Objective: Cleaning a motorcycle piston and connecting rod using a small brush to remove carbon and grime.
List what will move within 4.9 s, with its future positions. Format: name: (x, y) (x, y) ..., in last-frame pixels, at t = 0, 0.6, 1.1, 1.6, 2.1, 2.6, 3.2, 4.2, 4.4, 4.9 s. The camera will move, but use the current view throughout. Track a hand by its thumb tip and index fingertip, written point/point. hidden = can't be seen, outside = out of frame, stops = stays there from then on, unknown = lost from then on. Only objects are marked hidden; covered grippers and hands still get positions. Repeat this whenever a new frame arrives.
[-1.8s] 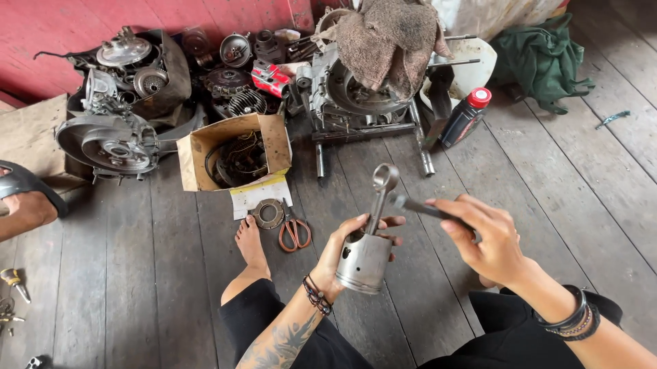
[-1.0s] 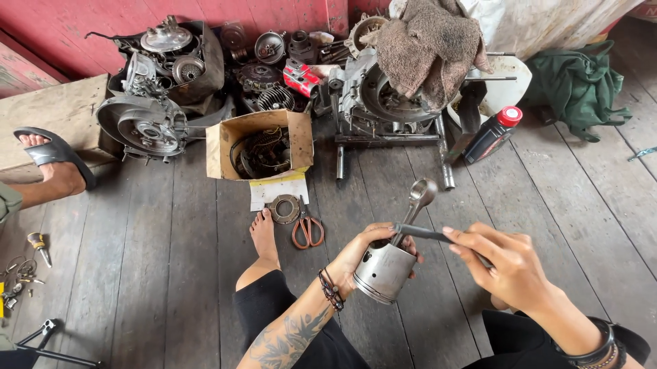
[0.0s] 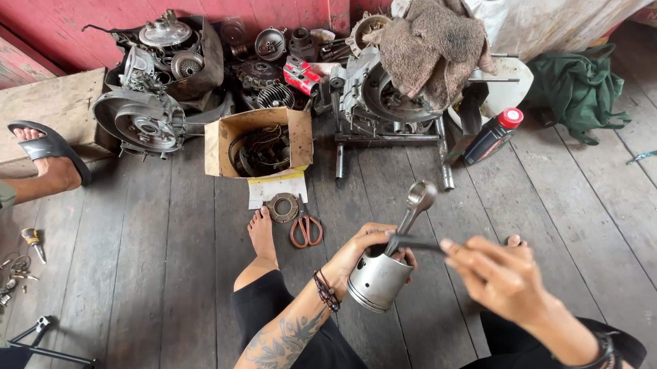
silver piston with connecting rod: (382, 274) (379, 272) (384, 273) (390, 264) (387, 258) (387, 262) stops
small black brush: (441, 247) (442, 241) (446, 232) (457, 222) (456, 223) (441, 222) (453, 225) (441, 226) (434, 236) (434, 235)
left hand: (393, 235)/(397, 250) (390, 234)/(396, 252) (393, 235)/(401, 252) (396, 232)/(405, 239) (385, 220)/(394, 238) (389, 227)/(393, 240) (392, 228)/(397, 242) (388, 225)/(396, 240) (388, 226)/(395, 242) (394, 231)/(395, 249)
right hand: (454, 251)/(448, 243) (462, 240)/(455, 230) (458, 234)/(456, 243) (469, 221)/(466, 218) (467, 226)/(463, 223) (456, 226)/(450, 226) (461, 228)/(459, 227) (451, 234)/(452, 236) (444, 241)/(444, 241) (445, 240)/(445, 240)

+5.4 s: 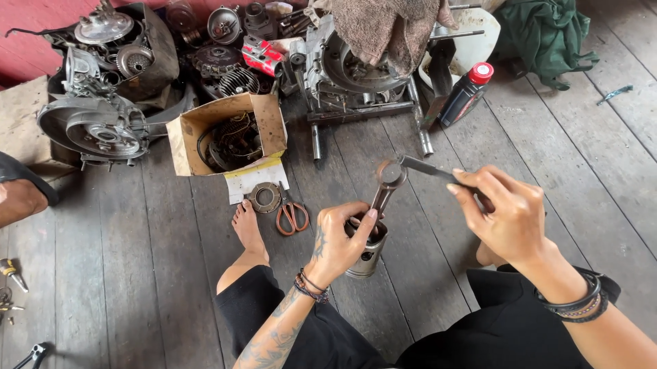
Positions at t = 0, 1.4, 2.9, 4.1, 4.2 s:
silver piston with connecting rod: (369, 246) (398, 180) (352, 200) (343, 201) (342, 202)
small black brush: (448, 177) (434, 175) (429, 181) (403, 224) (403, 224)
left hand: (374, 213)/(378, 217) (294, 186)/(340, 160) (315, 172)/(364, 169) (307, 177)/(352, 165) (306, 179)/(352, 165)
right hand: (455, 183)/(459, 176) (405, 187)/(411, 173) (435, 187)/(420, 174) (416, 222)/(406, 227) (418, 217)/(406, 231)

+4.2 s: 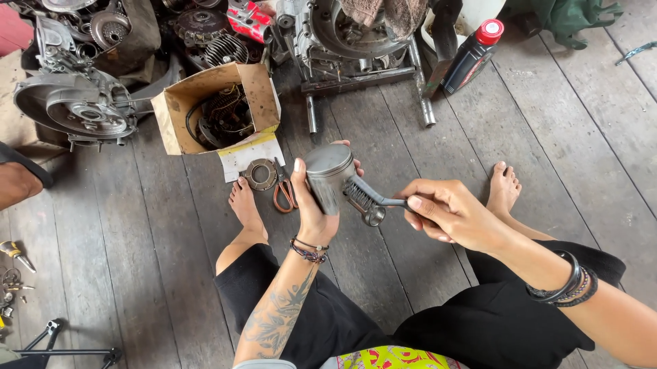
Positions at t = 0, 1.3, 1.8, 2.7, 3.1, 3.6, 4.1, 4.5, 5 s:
silver piston with connecting rod: (334, 180) (349, 185) (347, 186) (361, 183) (362, 187) (366, 188) (366, 185) (344, 181) (362, 179)
small black brush: (397, 203) (419, 172) (419, 174) (438, 155) (437, 161) (443, 158) (445, 158) (455, 153) (459, 152)
left hand: (293, 156)/(344, 140) (313, 160)/(360, 150) (315, 159)/(357, 157) (330, 154)/(367, 151) (323, 163)/(369, 152) (330, 163)/(368, 149) (333, 162)/(366, 144) (304, 153)/(359, 149) (368, 189)/(365, 141)
right hand: (413, 196)/(401, 211) (417, 175)/(413, 169) (419, 176)/(417, 171) (432, 157)/(432, 153) (432, 162)/(430, 157) (441, 159)/(439, 154) (442, 168)/(444, 160) (450, 164)/(453, 156) (453, 162)/(456, 153)

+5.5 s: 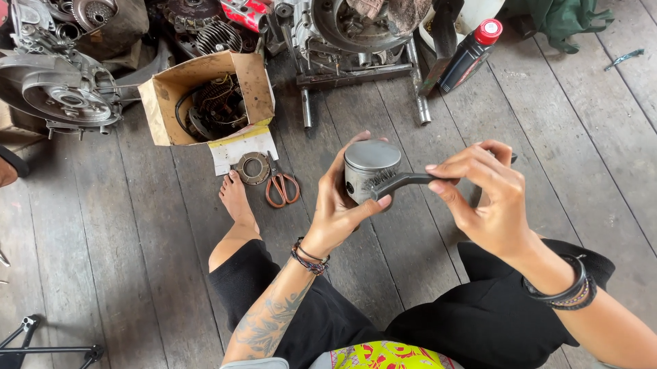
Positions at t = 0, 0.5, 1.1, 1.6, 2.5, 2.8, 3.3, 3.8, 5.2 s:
silver piston with connecting rod: (371, 172) (370, 172) (366, 170) (360, 168) (369, 170) (361, 170) (349, 167) (363, 188) (370, 207)
small black brush: (433, 178) (440, 165) (432, 172) (449, 161) (402, 206) (416, 202) (420, 193) (438, 200) (430, 186)
left hand: (387, 205)/(371, 135) (389, 199)/(366, 134) (388, 198)/(355, 131) (384, 191)/(346, 130) (381, 176)/(354, 133) (369, 179)/(344, 133) (361, 177)/(330, 130) (389, 208)/(357, 147) (389, 199)/(376, 172)
right hand: (427, 185)/(430, 179) (434, 175)/(437, 166) (427, 180)/(428, 173) (441, 170)/(446, 164) (400, 209)/(404, 206) (414, 207)/(419, 204) (428, 203)/(431, 200) (440, 203)/(441, 200) (441, 187)/(441, 180)

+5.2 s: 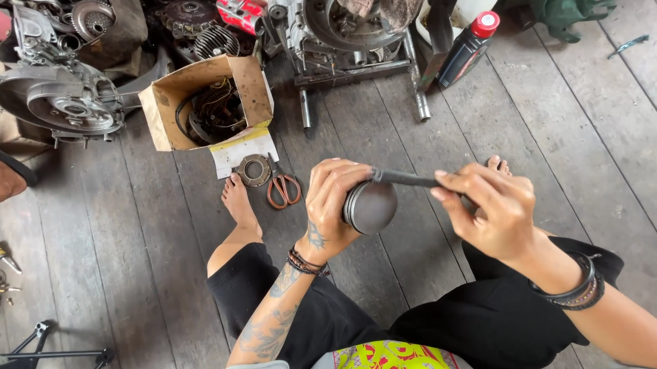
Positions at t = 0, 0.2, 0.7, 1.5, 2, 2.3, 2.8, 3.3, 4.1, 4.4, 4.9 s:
silver piston with connecting rod: (369, 206) (370, 203) (370, 208) (360, 203) (356, 199) (356, 200) (351, 198) (362, 201) (370, 202) stops
small black brush: (429, 183) (410, 227) (427, 199) (434, 188) (417, 228) (418, 229) (427, 203) (433, 187) (429, 198) (435, 195) (419, 208)
left hand: (387, 198)/(373, 171) (385, 203)/(375, 174) (390, 201)/(380, 175) (376, 189)/(364, 169) (376, 185)/(358, 166) (376, 187)/(359, 167) (379, 192)/(355, 167) (387, 190)/(367, 168) (386, 206)/(373, 170) stops
right hand: (441, 184)/(440, 176) (423, 217)/(419, 214) (435, 201)/(434, 198) (444, 190)/(443, 184) (430, 220)/(425, 218) (430, 227)/(424, 225) (438, 203)/(436, 198) (444, 188)/(443, 180) (435, 199)/(442, 199) (439, 194)/(448, 189) (426, 210)/(432, 208)

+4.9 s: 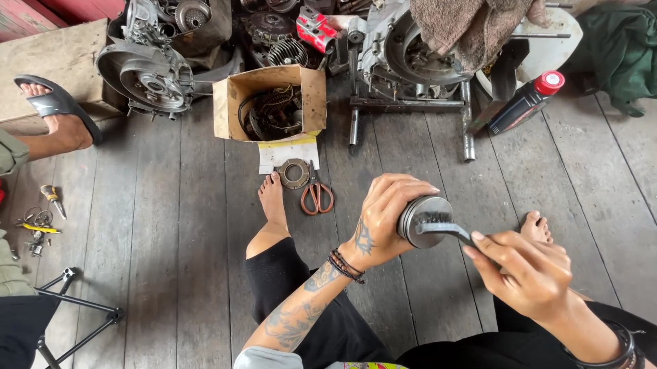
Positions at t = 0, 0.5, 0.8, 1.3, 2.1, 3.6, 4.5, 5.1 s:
small black brush: (467, 238) (470, 229) (471, 231) (455, 250) (467, 230) (474, 222) (468, 222) (474, 212)
left hand: (437, 228)/(434, 191) (441, 225)/(432, 190) (440, 233)/(434, 191) (441, 231)/(432, 191) (433, 225)/(430, 192) (443, 217)/(433, 194) (429, 214)/(426, 191) (435, 217)/(423, 194)
right hand: (474, 242)/(482, 240) (476, 237)/(482, 231) (472, 240)/(481, 238) (462, 249)/(468, 244) (474, 232)/(477, 226) (485, 227)/(481, 216) (470, 227)/(474, 227) (480, 219)/(479, 215)

